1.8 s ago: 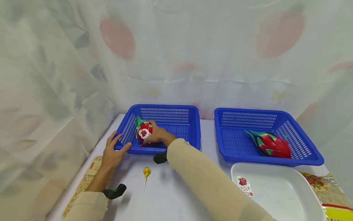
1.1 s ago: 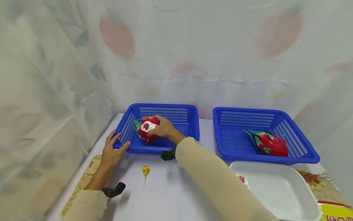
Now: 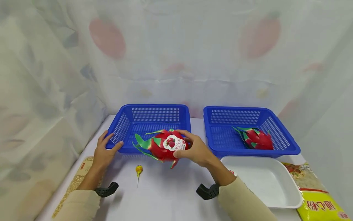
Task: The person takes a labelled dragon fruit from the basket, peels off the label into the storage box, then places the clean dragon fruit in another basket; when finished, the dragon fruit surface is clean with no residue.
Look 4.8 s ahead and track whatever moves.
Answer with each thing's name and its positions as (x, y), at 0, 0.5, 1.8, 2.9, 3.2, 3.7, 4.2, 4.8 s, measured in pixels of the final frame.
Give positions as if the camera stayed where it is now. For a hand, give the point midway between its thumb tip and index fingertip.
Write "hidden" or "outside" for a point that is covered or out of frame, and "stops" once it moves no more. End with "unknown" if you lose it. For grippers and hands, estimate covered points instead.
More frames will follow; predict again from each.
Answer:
red dragon fruit with green tips: (167, 145) (172, 173) (177, 184) stops
white and red fruit label sticker: (174, 144) (180, 173) (185, 184) stops
right hand: (170, 142) (175, 170) (179, 182) (180, 182) (180, 182) (179, 181) (178, 175) (175, 180)

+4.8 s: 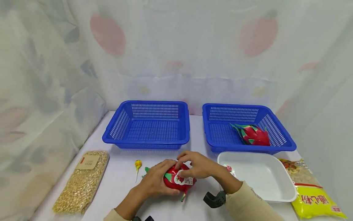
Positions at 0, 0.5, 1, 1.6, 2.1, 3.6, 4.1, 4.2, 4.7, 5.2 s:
white and red fruit label sticker: (184, 179) (184, 179) (186, 180) (191, 180) (196, 179) (248, 168) (247, 173) stops
right hand: (174, 174) (176, 176) (179, 179) (186, 184) (195, 176) (245, 164) (245, 171) (245, 171) (244, 174) (245, 171)

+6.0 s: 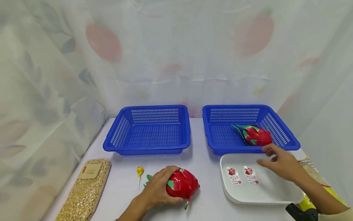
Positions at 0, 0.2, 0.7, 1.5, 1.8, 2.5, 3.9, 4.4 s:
red dragon fruit with green tips: (179, 184) (179, 184) (179, 184) (178, 184) (178, 184) (193, 160) (232, 132) (231, 137)
left hand: (178, 185) (178, 185) (178, 185) (177, 187) (176, 188) (189, 162) (228, 131) (227, 137)
right hand: (257, 158) (267, 147) (286, 132) (281, 141) stops

